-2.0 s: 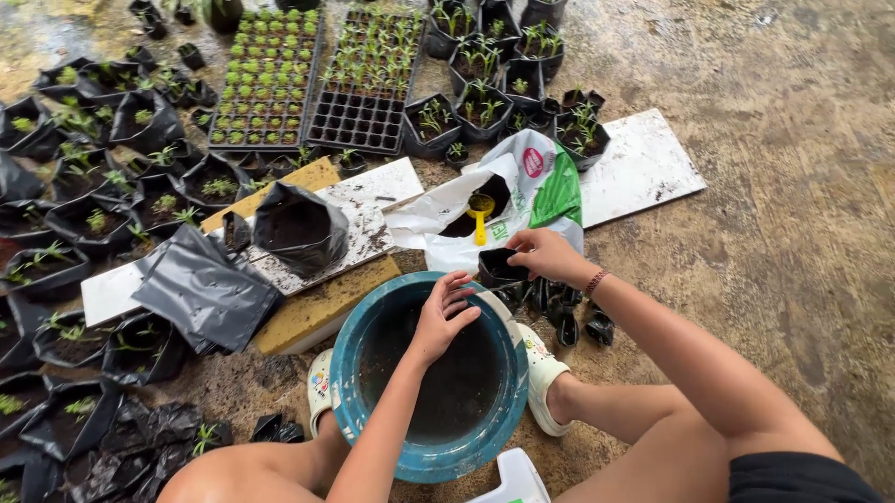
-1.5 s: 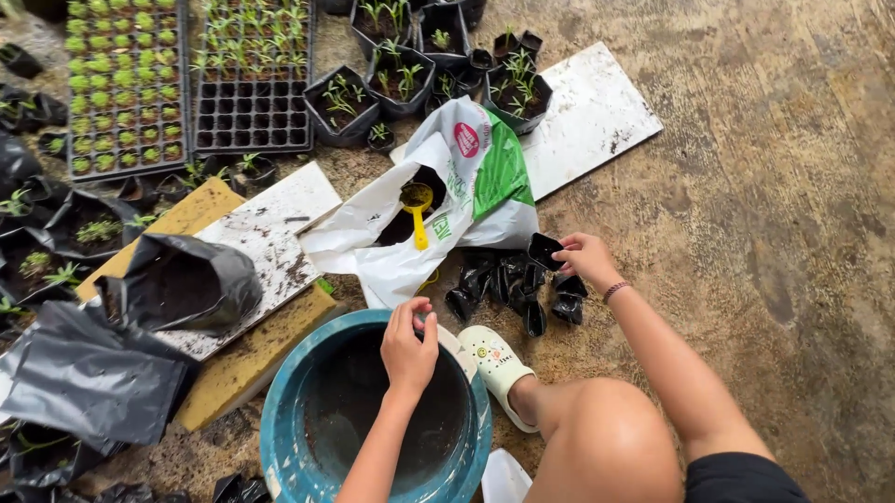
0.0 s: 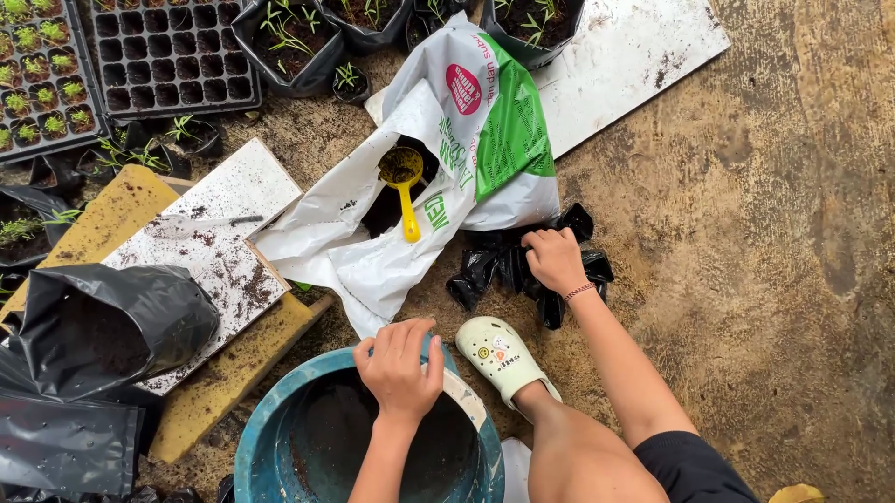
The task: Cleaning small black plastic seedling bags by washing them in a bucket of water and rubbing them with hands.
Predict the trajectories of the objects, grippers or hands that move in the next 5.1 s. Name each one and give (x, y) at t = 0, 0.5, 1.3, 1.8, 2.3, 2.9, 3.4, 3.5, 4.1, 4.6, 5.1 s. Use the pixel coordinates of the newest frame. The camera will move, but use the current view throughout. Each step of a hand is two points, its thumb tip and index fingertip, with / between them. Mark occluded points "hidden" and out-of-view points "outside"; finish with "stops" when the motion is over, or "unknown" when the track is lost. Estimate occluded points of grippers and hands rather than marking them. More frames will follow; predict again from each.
left hand: (432, 336)/(431, 321) (433, 336)/(432, 322) (435, 335)/(435, 324) (439, 332)/(441, 322) (441, 328)/(442, 317) (461, 361)/(441, 317) (342, 378)/(339, 349) (348, 405)/(339, 384) (379, 386)/(363, 383) (398, 378)/(374, 359) (369, 384)/(359, 370)
right hand: (533, 247)/(528, 245) (545, 247)/(547, 230) (534, 257)/(530, 249) (533, 249)/(524, 252) (513, 245)/(509, 244) (490, 273)/(483, 254) (464, 358)/(457, 327) (454, 390)/(450, 348) (366, 374)/(366, 338) (364, 364)/(372, 335) (383, 360)/(383, 339)

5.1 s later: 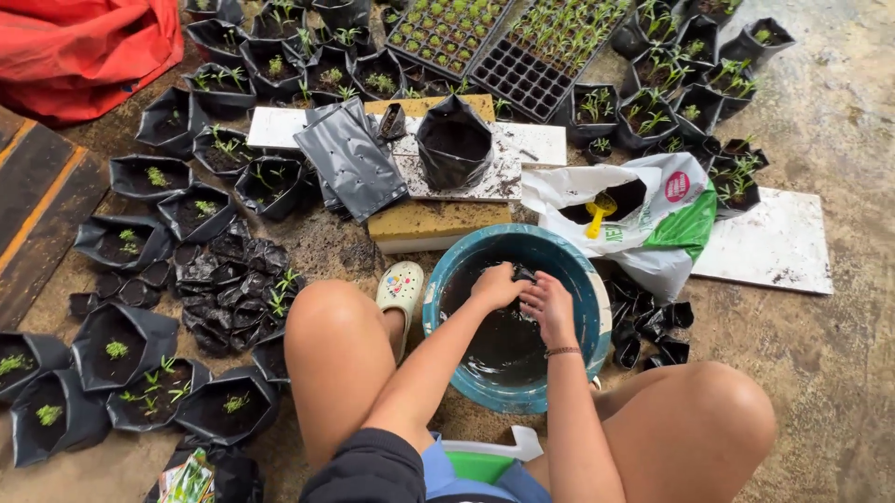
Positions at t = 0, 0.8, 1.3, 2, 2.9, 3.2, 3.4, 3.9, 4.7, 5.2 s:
small black plastic seedling bag: (523, 277) (516, 289) (526, 271) (531, 279) (560, 275) (547, 275) (526, 270) (516, 279) (532, 280) (536, 277)
left hand: (525, 284)/(509, 279) (509, 296)/(501, 302) (529, 273)/(524, 268) (515, 289)/(514, 277) (567, 302)/(540, 281) (539, 277)/(534, 279) (507, 263)/(513, 268) (509, 259)/(507, 266) (534, 271)/(524, 264) (519, 266)/(521, 272)
right hand: (543, 278)/(538, 274) (509, 296)/(516, 287) (525, 283)/(534, 272) (549, 279)/(548, 273) (558, 278)/(562, 267) (542, 278)/(546, 276) (542, 285)/(549, 277) (530, 276)/(528, 275) (550, 272)/(547, 276) (562, 268)/(556, 271)

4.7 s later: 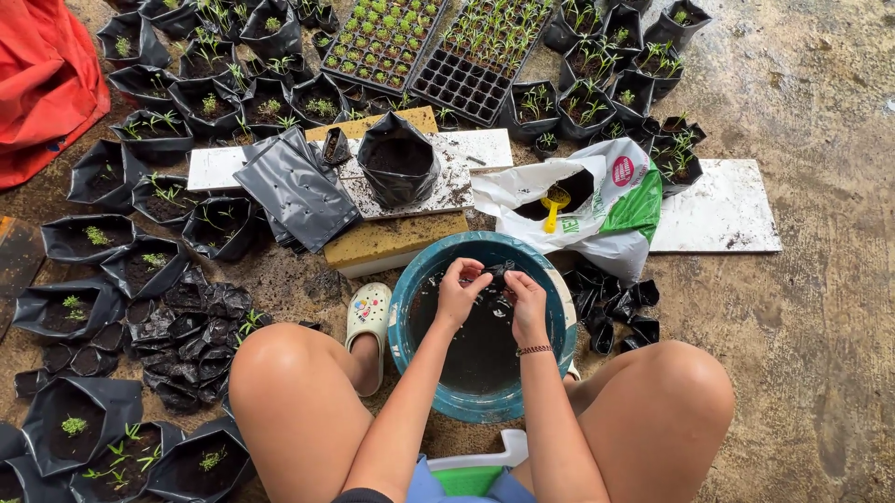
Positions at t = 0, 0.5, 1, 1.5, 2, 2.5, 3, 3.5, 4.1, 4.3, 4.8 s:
small black plastic seedling bag: (492, 284) (496, 280) (479, 271) (475, 285) (486, 303) (495, 303) (493, 297) (496, 311) (490, 305) (477, 289) (490, 291)
left hand: (493, 275)/(482, 269) (478, 272)/(481, 278) (453, 266)/(459, 272) (443, 283)/(443, 280) (476, 321)/(474, 320) (483, 296)/(482, 279) (495, 290)/(486, 295) (499, 294)/(499, 289) (456, 254)/(455, 265) (458, 251)/(457, 259) (482, 303)/(475, 294)
right hand: (508, 273)/(506, 278) (519, 268)/(513, 272) (483, 289)/(491, 286) (516, 291)/(510, 285) (490, 301)/(496, 296) (507, 305)/(499, 290) (499, 296)/(497, 292) (506, 290)/(505, 288) (526, 283)/(525, 277) (516, 279)/(514, 277) (486, 313)/(492, 306)

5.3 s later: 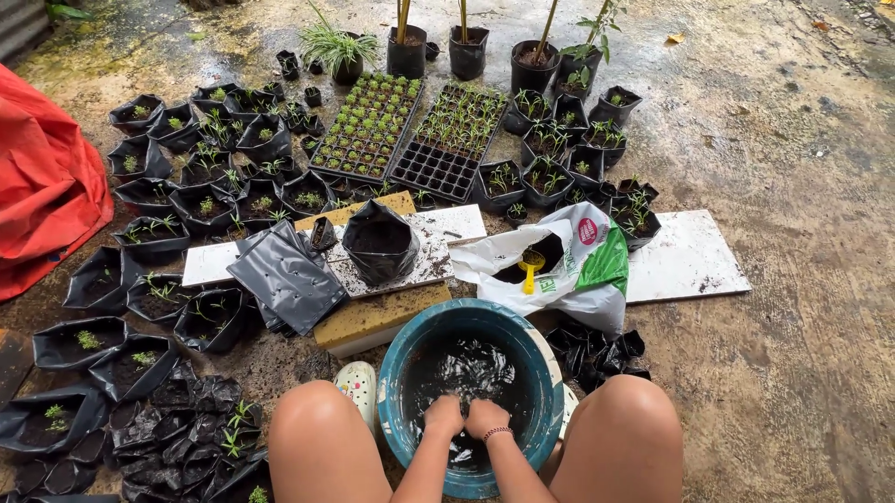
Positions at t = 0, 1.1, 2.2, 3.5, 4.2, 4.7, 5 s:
small black plastic seedling bag: (466, 407) (492, 353) (480, 362) (470, 340) (468, 336) (471, 335) (476, 327)
left hand: (454, 417)/(453, 408) (474, 334)/(473, 336) (478, 335)/(469, 333) (470, 334)/(466, 334) (459, 317)/(461, 321) (450, 319)/(458, 318) (463, 312)/(458, 322)
right hand: (472, 420)/(479, 418) (494, 353)/(488, 346) (479, 351)/(478, 346) (474, 333)/(468, 325) (476, 326)/(480, 326) (486, 328)/(487, 326) (489, 319)/(495, 316)

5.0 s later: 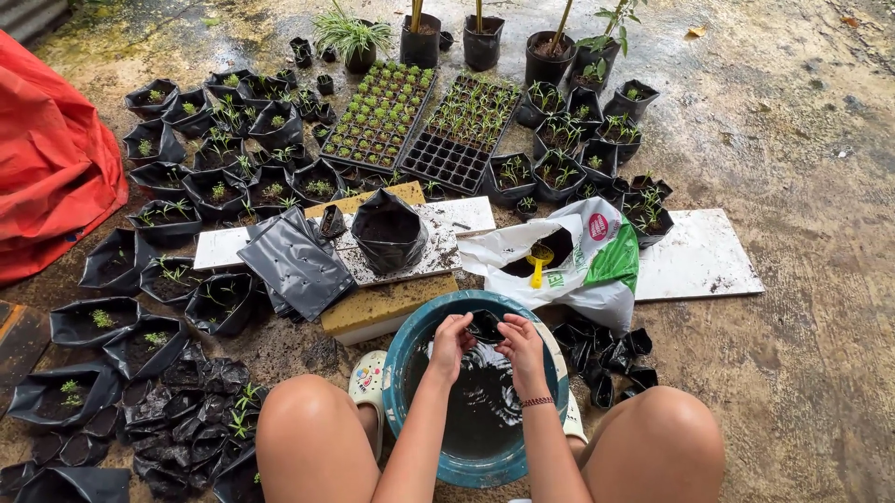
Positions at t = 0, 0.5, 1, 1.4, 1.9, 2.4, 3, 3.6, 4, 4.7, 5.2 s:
small black plastic seedling bag: (484, 328) (483, 329) (486, 325) (491, 321) (476, 316) (489, 313) (490, 330) (491, 334) (505, 338) (513, 350) (509, 353)
left hand: (472, 313)/(466, 322) (463, 330)/(455, 318) (462, 327)/(459, 327) (482, 329)/(476, 331) (462, 318)/(455, 323) (472, 334)/(469, 330) (467, 328)/(465, 329) (483, 332)/(483, 325) (520, 345)/(489, 323) (491, 344)/(507, 340) (493, 344)/(501, 338)
right hand: (498, 321)/(504, 318) (506, 327)/(504, 329) (510, 333)/(513, 335) (499, 326)/(504, 320) (488, 329)/(502, 321) (510, 328)/(519, 319) (513, 330)/(512, 325) (499, 343)/(500, 330) (522, 343)/(514, 336) (525, 354)/(519, 353) (516, 354)/(516, 345)

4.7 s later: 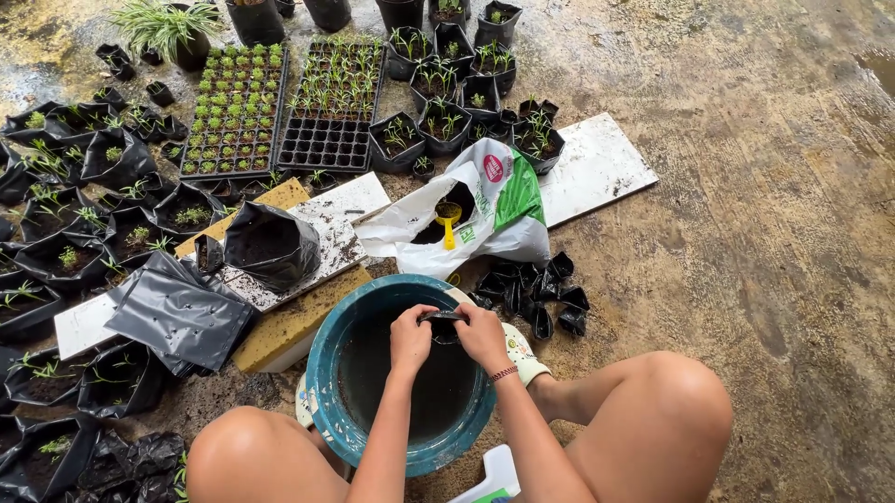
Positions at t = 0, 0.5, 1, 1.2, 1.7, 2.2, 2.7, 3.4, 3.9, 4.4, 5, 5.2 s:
small black plastic seedling bag: (443, 324) (441, 328) (491, 309) (522, 289) (584, 267) (588, 269) (565, 265) (543, 279) hidden hidden hidden hidden
left hand: (423, 323)/(438, 314) (427, 322)/(434, 313) (464, 306)/(463, 300) (450, 301)/(450, 295) (454, 301)/(446, 299) (461, 297)/(453, 297) (462, 303)/(453, 306) (414, 353)/(396, 329) (241, 325)/(235, 315) (137, 436)/(130, 435) (152, 477)/(128, 475) (161, 464)/(134, 466)
right hand: (459, 322)/(453, 323) (449, 325)/(448, 316) (499, 300)/(494, 299) (534, 296)/(532, 287) (592, 275)/(598, 268) (587, 278)/(602, 268) (556, 272)/(574, 264) (406, 317)/(406, 302) (359, 333)/(352, 325) (273, 356)/(265, 352) (225, 367)/(218, 363) (210, 367)/(202, 365)

